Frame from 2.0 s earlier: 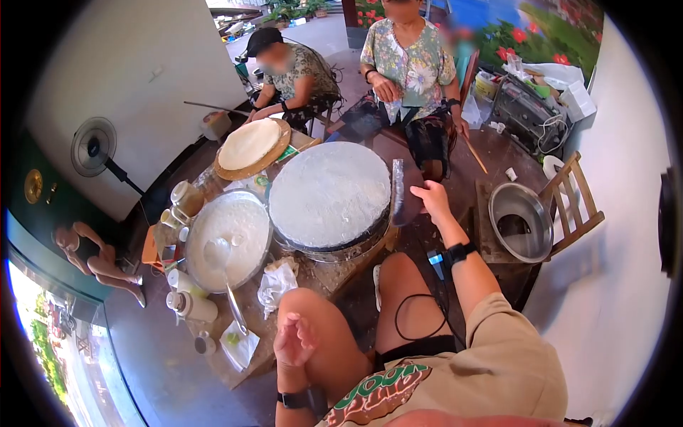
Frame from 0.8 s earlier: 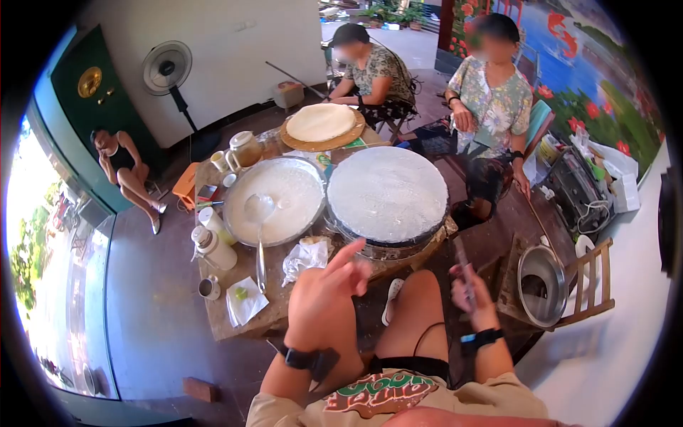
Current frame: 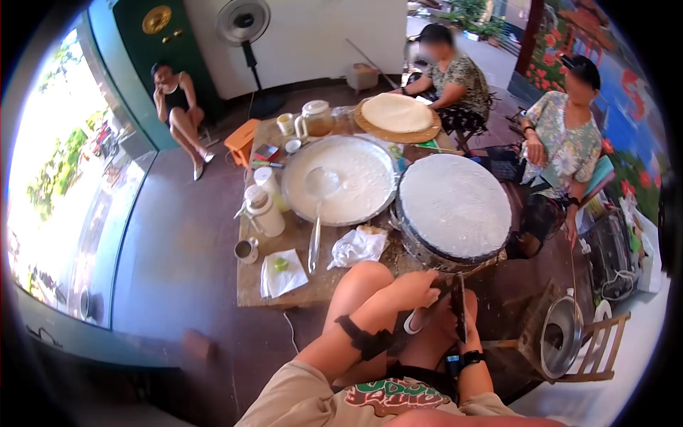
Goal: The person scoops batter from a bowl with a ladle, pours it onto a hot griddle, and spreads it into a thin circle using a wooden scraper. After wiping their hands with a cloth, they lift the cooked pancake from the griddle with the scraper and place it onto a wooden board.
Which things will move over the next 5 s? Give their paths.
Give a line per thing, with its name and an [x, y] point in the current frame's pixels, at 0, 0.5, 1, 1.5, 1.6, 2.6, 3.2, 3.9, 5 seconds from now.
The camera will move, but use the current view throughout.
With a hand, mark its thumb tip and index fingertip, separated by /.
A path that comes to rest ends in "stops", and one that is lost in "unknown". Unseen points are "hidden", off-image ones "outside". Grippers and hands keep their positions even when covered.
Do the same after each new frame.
dark wooden scraper: [460, 307] [460, 309] [460, 306] [465, 303] [465, 303] [462, 304] [460, 304] [461, 305] [525, 315]
left hand: [435, 293]/[435, 278] [432, 302]/[434, 286] [449, 223]/[423, 179] [427, 263]/[427, 253] [432, 269]/[432, 258] [429, 278]/[427, 266] [428, 276]/[426, 264] [428, 278]/[426, 266] [261, 180]/[257, 166]
right hand: [459, 297]/[450, 296] [460, 297]/[451, 297] [461, 296]/[448, 304] [459, 297]/[452, 308] [459, 296]/[452, 308] [460, 297]/[449, 304] [462, 301]/[452, 304] [462, 311]/[453, 312] [536, 306]/[528, 305]

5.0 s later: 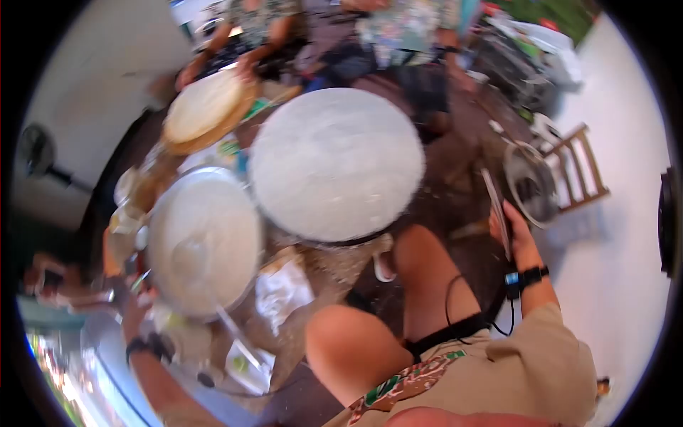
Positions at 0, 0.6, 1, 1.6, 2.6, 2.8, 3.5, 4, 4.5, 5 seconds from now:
dark wooden scraper: [497, 211] [521, 191] [530, 188] [538, 198] stops
white toilet paper roll: [165, 320] [150, 311] [97, 335] outside outside [119, 406] [154, 312] [157, 318] [162, 312] [152, 315]
white tissue sheet: hidden hidden hidden hidden [379, 403] [355, 389] [329, 356] [327, 392] [311, 327] [305, 333]
left hand: [151, 306]/[136, 295] [132, 306]/[120, 292] [91, 345]/[78, 330] outside outside [127, 403]/[109, 392] [161, 320]/[137, 315] [159, 338]/[132, 323] [171, 323]/[156, 294] [157, 316]/[139, 305]
right hand: [506, 202]/[496, 204] [528, 191]/[530, 182] [537, 194]/[542, 182] outside/[349, 415] [369, 399]/[371, 388] [359, 385]/[357, 376] [345, 345]/[327, 337] [353, 376]/[320, 366] [328, 309]/[307, 304] [321, 316]/[301, 310]

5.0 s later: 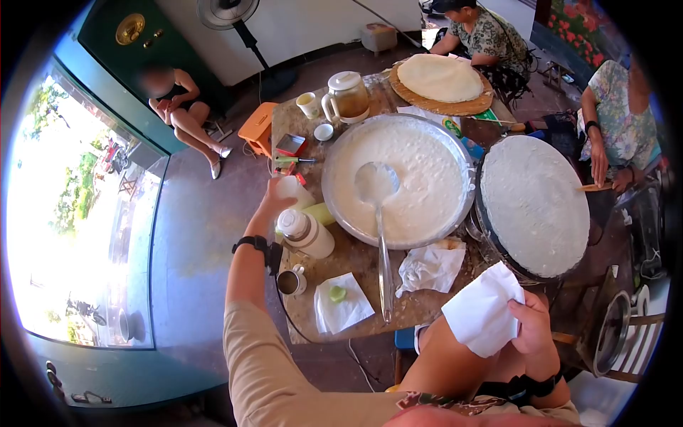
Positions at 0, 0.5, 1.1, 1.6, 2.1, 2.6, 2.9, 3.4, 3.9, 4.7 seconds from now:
white tissue sheet: [483, 309] [492, 327] outside hidden hidden hidden hidden outside outside hidden
left hand: [295, 198]/[283, 176] [240, 206]/[238, 201] [368, 402]/[358, 388] unknown
right hand: [512, 302]/[497, 289] [524, 324]/[508, 306] outside unknown

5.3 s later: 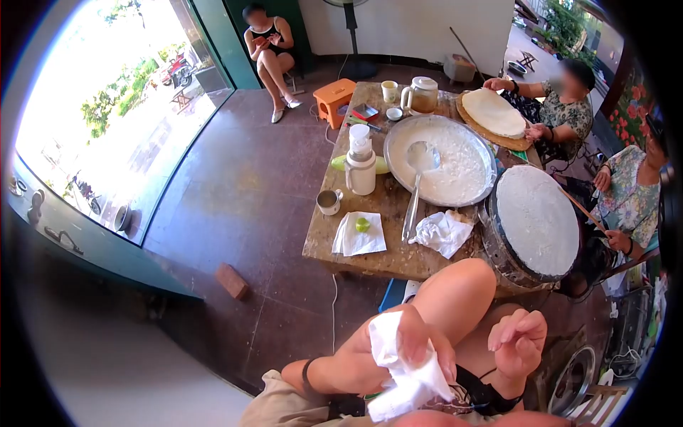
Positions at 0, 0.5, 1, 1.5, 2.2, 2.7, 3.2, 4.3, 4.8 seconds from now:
white tissue sheet: [406, 368] [404, 411] [363, 312] [323, 318] [327, 336] [306, 370] [259, 344] hidden hidden
left hand: [382, 379]/[406, 367] [384, 418]/[426, 418] [359, 310]/[363, 306] [322, 316]/[326, 318] [329, 328]/[333, 331] [298, 371]/[298, 370] [284, 334]/[281, 335] [487, 307]/[486, 310] [491, 308]/[496, 308]
right hand: [525, 343]/[519, 328] [528, 344]/[521, 330] [528, 342]/[526, 326] [526, 341]/[523, 325] [533, 349]/[532, 332] [532, 336]/[526, 326] [550, 322]/[550, 312] [558, 385]/[572, 372] [561, 387]/[567, 381]

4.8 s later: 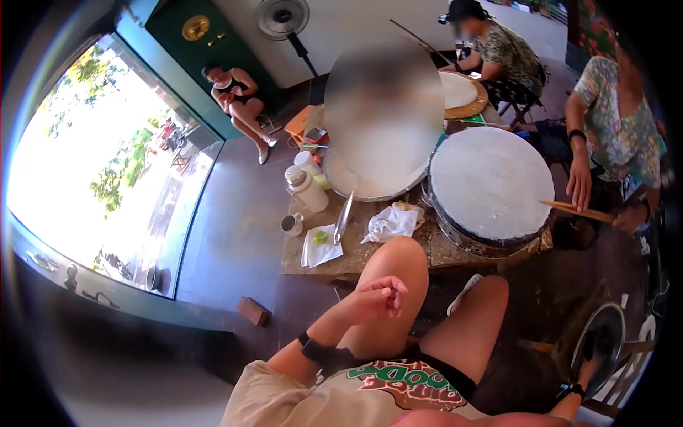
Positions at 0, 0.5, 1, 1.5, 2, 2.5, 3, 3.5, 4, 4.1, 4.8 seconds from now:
dark wooden scraper: [590, 347] hidden hidden hidden hidden [616, 360] [623, 363] [604, 361] [604, 360] [609, 357] [609, 367]
left hand: [387, 290]/[402, 291] [395, 268]/[412, 272] [390, 244]/[408, 244] [394, 252]/[407, 253] [391, 252]/[408, 252] [402, 250]/[418, 248] [410, 250]/[424, 248] [402, 249]/[417, 247] stops
right hand: [587, 356]/[594, 348] [603, 369]/[609, 371] [595, 373]/[597, 378] [599, 366]/[603, 368] [602, 369]/[608, 366] [610, 374]/[615, 377] [611, 375]/[612, 381] [604, 367]/[607, 372] [603, 367]/[608, 371] [604, 367]/[608, 372] [602, 375]/[605, 381]

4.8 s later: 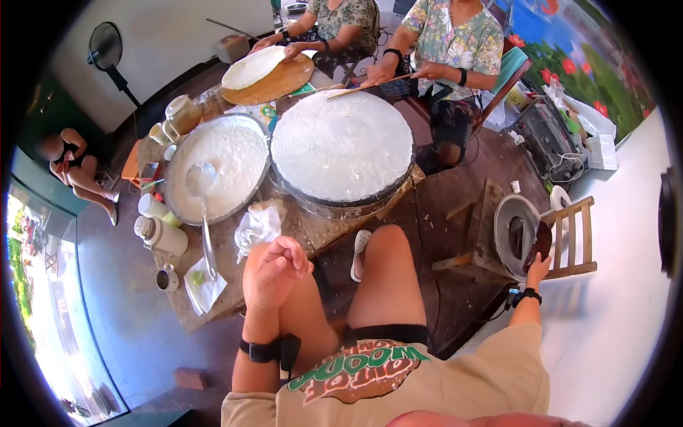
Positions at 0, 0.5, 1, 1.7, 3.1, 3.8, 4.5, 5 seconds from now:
left hand: [280, 259]/[294, 248] [282, 258]/[295, 247] [281, 259]/[293, 250] [279, 260]/[291, 250] [278, 266]/[286, 263] [273, 267]/[283, 262] [272, 267]/[283, 262] [280, 261]/[287, 251]
right hand: [538, 253]/[544, 255] [541, 250]/[549, 252] [542, 249]/[548, 251] [542, 247]/[549, 249] [528, 232]/[539, 235] [516, 231]/[529, 229] [512, 234]/[525, 229] [518, 248]/[532, 241]

